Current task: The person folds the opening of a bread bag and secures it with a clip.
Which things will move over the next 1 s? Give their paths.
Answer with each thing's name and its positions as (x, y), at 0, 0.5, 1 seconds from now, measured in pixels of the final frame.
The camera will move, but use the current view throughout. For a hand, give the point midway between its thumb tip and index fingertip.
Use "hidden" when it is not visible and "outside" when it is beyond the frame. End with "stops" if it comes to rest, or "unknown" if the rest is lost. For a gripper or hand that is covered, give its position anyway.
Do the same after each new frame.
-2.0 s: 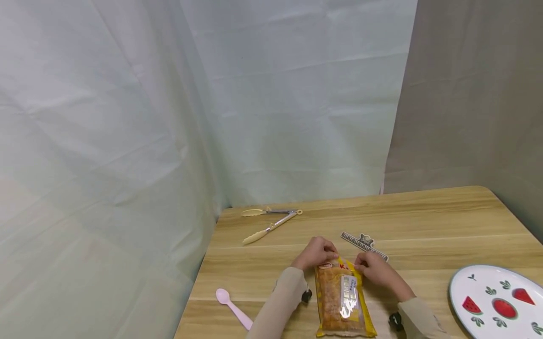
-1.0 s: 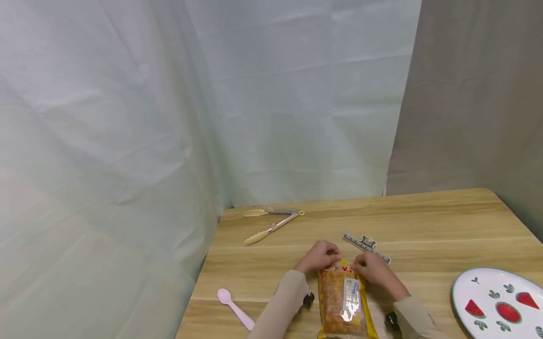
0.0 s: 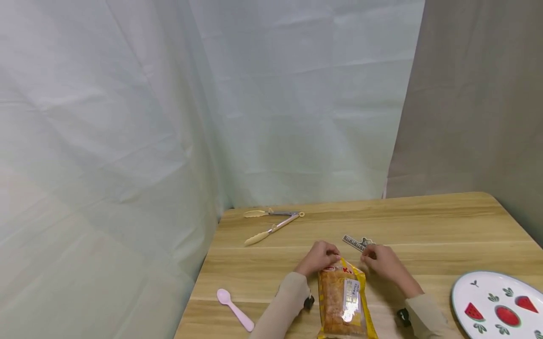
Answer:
right hand: (353, 260) (358, 244) (359, 246)

